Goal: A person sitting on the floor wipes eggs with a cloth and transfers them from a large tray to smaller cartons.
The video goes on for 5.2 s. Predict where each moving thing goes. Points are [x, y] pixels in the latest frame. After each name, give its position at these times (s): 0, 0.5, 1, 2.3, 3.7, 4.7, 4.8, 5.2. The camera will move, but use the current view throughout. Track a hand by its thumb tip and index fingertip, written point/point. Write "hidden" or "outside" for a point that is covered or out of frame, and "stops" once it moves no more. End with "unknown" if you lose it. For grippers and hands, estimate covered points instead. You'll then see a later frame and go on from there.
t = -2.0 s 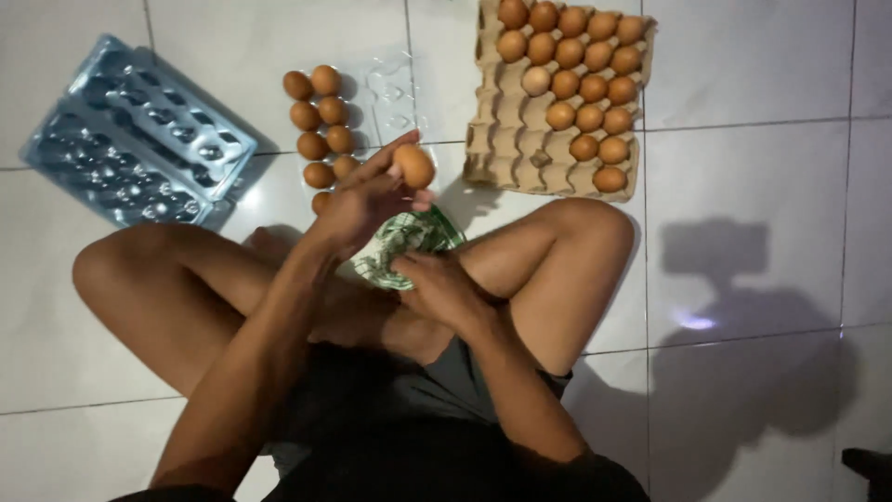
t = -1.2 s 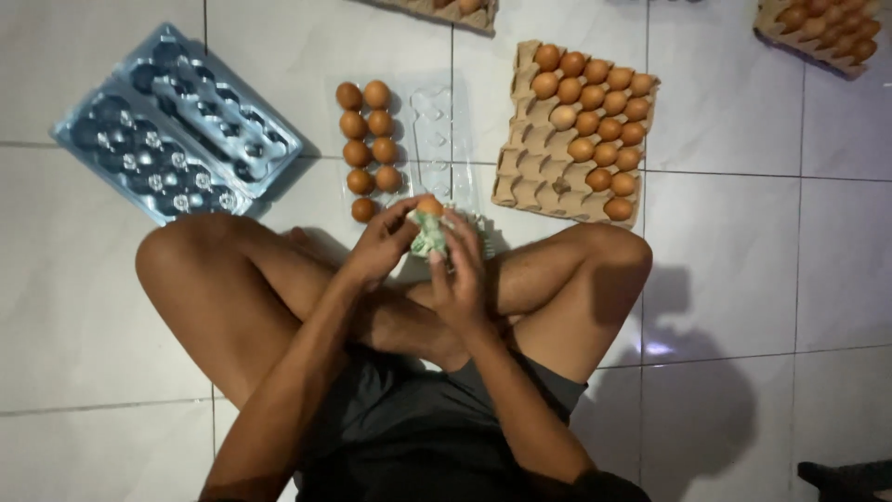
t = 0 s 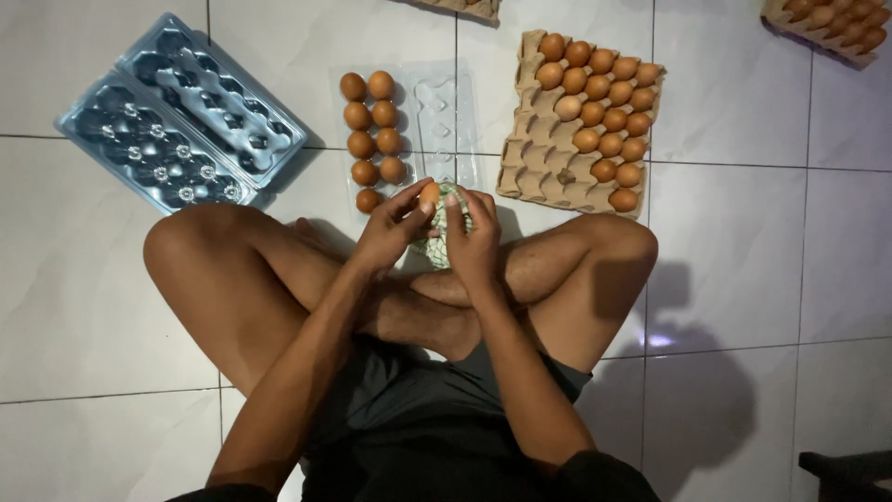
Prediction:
brown egg: [429, 197] [440, 203] [439, 204] [438, 210] stops
green and white checked cloth: [443, 230] [448, 250] [447, 248] [448, 256] [455, 248] [445, 259] stops
left hand: [429, 206]/[428, 178] [438, 224]/[434, 183] [442, 227]/[434, 185] [448, 237]/[438, 187] [441, 225]/[445, 189] [424, 202]/[439, 195] [426, 203]/[438, 197] [425, 200]/[441, 209]
right hand: [449, 200]/[449, 187] [451, 228]/[455, 202] [446, 235]/[452, 213] [457, 239]/[453, 216] [449, 234]/[446, 217] [452, 239]/[447, 223] [451, 240]/[446, 223] [459, 231]/[454, 214]

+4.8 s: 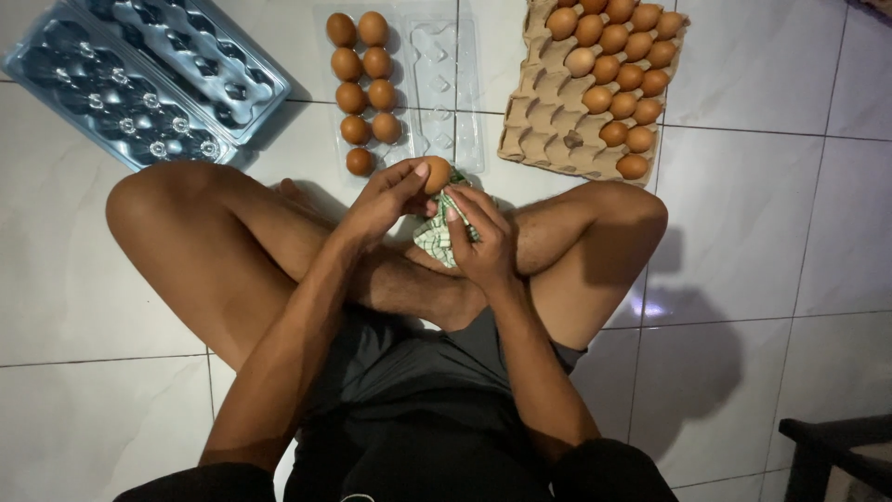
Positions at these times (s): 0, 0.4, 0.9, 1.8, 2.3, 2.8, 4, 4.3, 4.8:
left hand: [423, 165]/[436, 160] [422, 162]/[439, 173] [444, 195]/[435, 156] [427, 177]/[445, 167] [434, 183]/[443, 158] [434, 191]/[439, 159] [442, 206]/[440, 159] [441, 212]/[440, 162] [441, 214]/[439, 160]
right hand: [450, 207]/[445, 188] [459, 198]/[454, 179] [458, 194]/[452, 168] [461, 195]/[461, 164] [460, 185]/[452, 155] [448, 196]/[443, 169] [450, 208]/[443, 185] [465, 201]/[457, 172] [461, 196]/[469, 179]

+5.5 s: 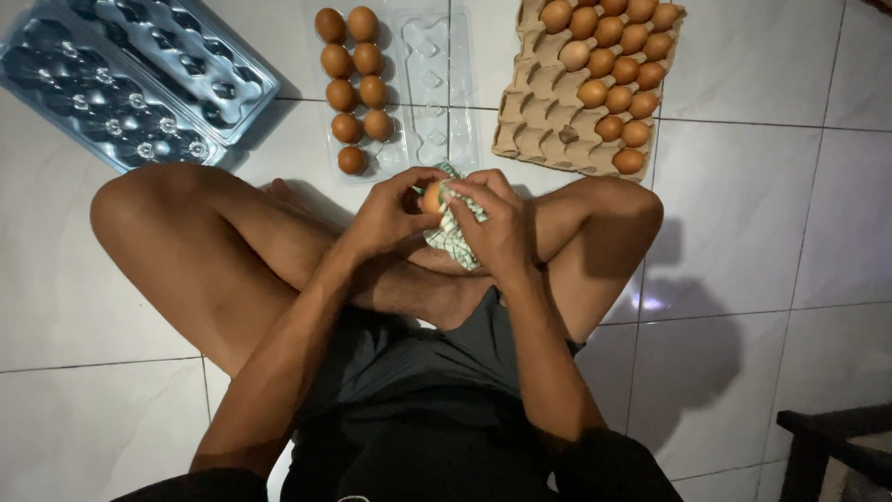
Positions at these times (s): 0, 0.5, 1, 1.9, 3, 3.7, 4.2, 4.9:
brown egg: [433, 197] [442, 195] [440, 189] [435, 178] stops
left hand: [446, 226]/[448, 178] [449, 221]/[445, 174] [442, 214]/[440, 165] [433, 184]/[438, 163] [415, 171]/[438, 178] [434, 195]/[439, 151] [430, 186]/[435, 150] [430, 186]/[436, 151]
right hand: [451, 196]/[450, 183] [462, 196]/[463, 186] [463, 184]/[462, 175] [446, 199]/[458, 183] [460, 184]/[460, 173] [441, 223]/[486, 188] [478, 218]/[498, 226] [470, 214]/[487, 187]

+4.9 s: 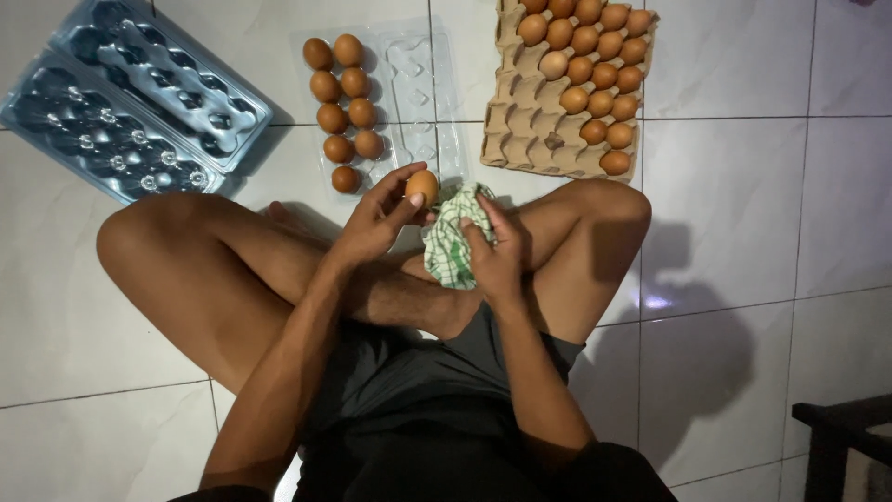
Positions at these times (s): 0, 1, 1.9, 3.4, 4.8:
green and white checked cloth: [456, 238] [447, 225] [443, 227] stops
left hand: [420, 196]/[424, 161] [424, 200]/[432, 167] [428, 219]/[428, 174] [416, 187]/[432, 186] [421, 206]/[448, 184]
right hand: [462, 221]/[478, 193] [434, 235]/[428, 200] [428, 230]/[439, 196] [405, 220]/[415, 181] [405, 234]/[422, 194]

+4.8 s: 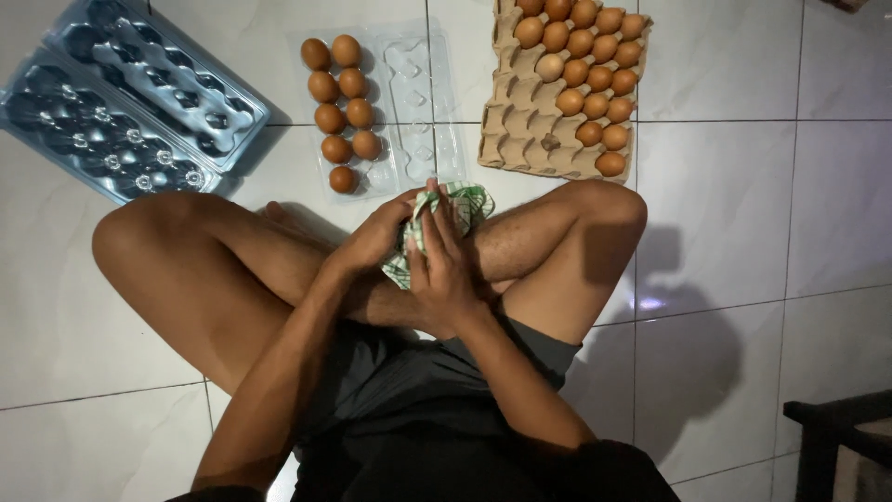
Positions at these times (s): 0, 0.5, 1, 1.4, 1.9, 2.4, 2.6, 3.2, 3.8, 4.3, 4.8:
brown egg: hidden [414, 204] [418, 195] [413, 199] [420, 201] [410, 196] [412, 196] [422, 200] [432, 204] stops
left hand: [417, 206]/[444, 185] [412, 196]/[438, 172] [416, 186]/[431, 173] [427, 208]/[420, 181] [416, 182]/[426, 181] [418, 194]/[415, 179] [424, 203]/[408, 178] [425, 223]/[435, 187] [432, 223]/[430, 187] stops
right hand: [402, 234]/[418, 194] [410, 241]/[431, 205] [415, 242]/[433, 205] [416, 235]/[435, 203] [419, 226]/[438, 192] [412, 226]/[431, 188] [420, 231]/[436, 196] [425, 232]/[429, 201] [432, 240]/[443, 205] [434, 236]/[446, 201] [451, 229]/[452, 212]

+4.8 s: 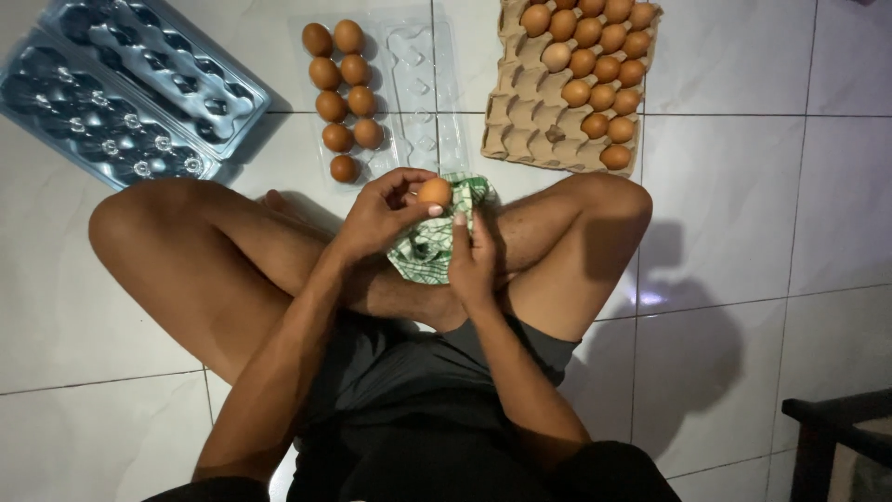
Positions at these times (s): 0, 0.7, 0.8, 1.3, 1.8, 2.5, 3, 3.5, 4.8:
brown egg: [435, 194] [438, 199] [440, 200] [435, 199] [438, 197] [429, 184] [427, 182] [424, 184] [416, 181]
green and white checked cloth: [438, 233] [446, 233] [443, 232] [435, 234] [435, 231] [433, 225] [431, 230] [428, 229] [434, 214]
left hand: [438, 213]/[432, 176] [440, 213]/[439, 181] [439, 216]/[437, 181] [435, 214]/[433, 179] [438, 212]/[437, 179] [431, 197]/[429, 164] [426, 198]/[426, 166] [424, 200]/[424, 167] [424, 193]/[421, 162]
right hand: [455, 221]/[456, 204] [485, 206]/[491, 186] [476, 214]/[476, 188] [443, 212]/[451, 171] [464, 205]/[479, 182] [446, 213]/[457, 184] [443, 212]/[441, 189] [448, 210]/[446, 182] [435, 202]/[443, 163]

